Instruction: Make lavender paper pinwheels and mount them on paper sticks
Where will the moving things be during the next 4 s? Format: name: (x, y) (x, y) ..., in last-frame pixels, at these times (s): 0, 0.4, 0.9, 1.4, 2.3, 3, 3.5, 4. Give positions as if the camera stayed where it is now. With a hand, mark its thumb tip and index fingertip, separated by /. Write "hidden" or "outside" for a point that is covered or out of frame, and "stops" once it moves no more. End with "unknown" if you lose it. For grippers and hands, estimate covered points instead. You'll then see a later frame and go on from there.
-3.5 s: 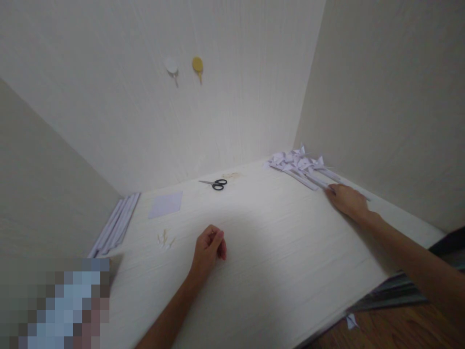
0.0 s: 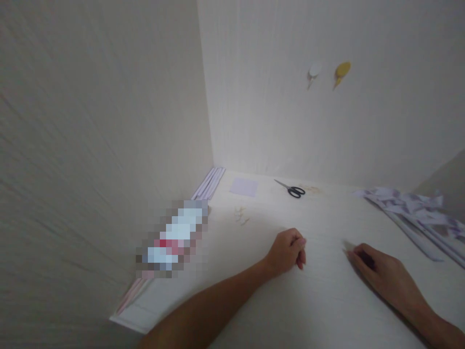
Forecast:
left hand: (305, 240)/(303, 246) (310, 239)/(302, 244) (309, 234)/(299, 239) (306, 227)/(295, 235) stops
right hand: (346, 251)/(353, 260) (272, 198)/(271, 196) (253, 192)/(254, 185) (252, 193)/(254, 184) (252, 193)/(254, 181) (252, 192)/(254, 180) (252, 192)/(253, 184) (252, 192)/(254, 190)

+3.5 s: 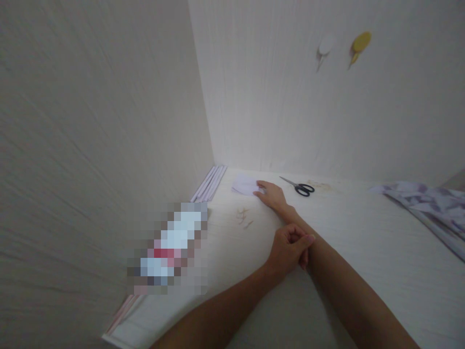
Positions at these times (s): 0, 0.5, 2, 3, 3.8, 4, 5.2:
lavender paper square: (246, 185) (246, 186) (306, 188) (327, 284) (300, 237) (299, 238) (311, 249)
left hand: (318, 233)/(306, 242) (317, 234)/(306, 242) (307, 229)/(296, 239) (305, 236)/(298, 242) (279, 223)/(276, 234) (281, 224)/(278, 235) (300, 236)/(295, 241)
right hand: (255, 192)/(257, 183) (255, 192)/(258, 189) (319, 204)/(325, 207) (328, 242)/(322, 243) (326, 244)/(319, 232) (318, 257)/(311, 254) (324, 245)/(324, 251)

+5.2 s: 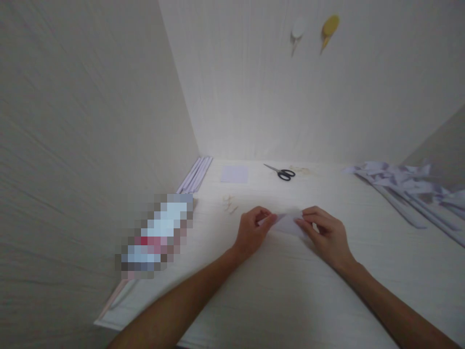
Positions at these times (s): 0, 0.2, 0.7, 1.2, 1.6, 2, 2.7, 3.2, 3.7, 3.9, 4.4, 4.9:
lavender paper square: (286, 224) (291, 220) (278, 231) (283, 209) (278, 209) (280, 215) (274, 214) (279, 220) (286, 229) (292, 236) (297, 240) (298, 241)
left hand: (277, 215)/(274, 220) (277, 211)/(280, 214) (276, 212)/(275, 211) (281, 216)/(275, 199) (290, 223)/(285, 200) (281, 217)/(284, 211) (281, 214)/(279, 215) (287, 221)/(285, 221) (297, 236)/(291, 231) (302, 247)/(296, 239) (305, 253)/(299, 245) (306, 255)/(300, 246)
right hand: (298, 220)/(298, 225) (299, 215)/(300, 222) (284, 223)/(293, 229) (305, 226)/(304, 227) (292, 233)/(288, 238) (285, 231)/(283, 235) (300, 213)/(303, 222) (297, 210)/(292, 217) (292, 214)/(288, 215) (294, 213)/(290, 214) (300, 214)/(297, 217) (300, 214)/(298, 220)

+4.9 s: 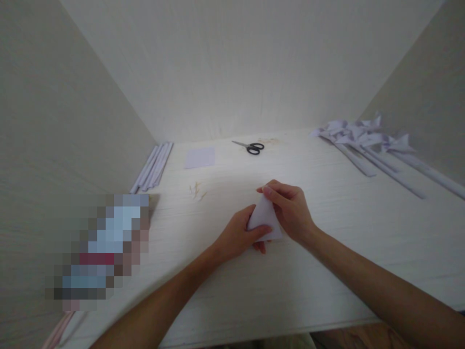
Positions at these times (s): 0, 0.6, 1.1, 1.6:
lavender paper square: (264, 217) (264, 218) (254, 197) (231, 201)
left hand: (273, 228)/(268, 221) (276, 229)/(269, 222) (240, 193)/(235, 203) (220, 181)/(223, 179)
right hand: (262, 189)/(261, 195) (266, 187)/(273, 197) (273, 179)/(276, 183) (250, 214)/(260, 212)

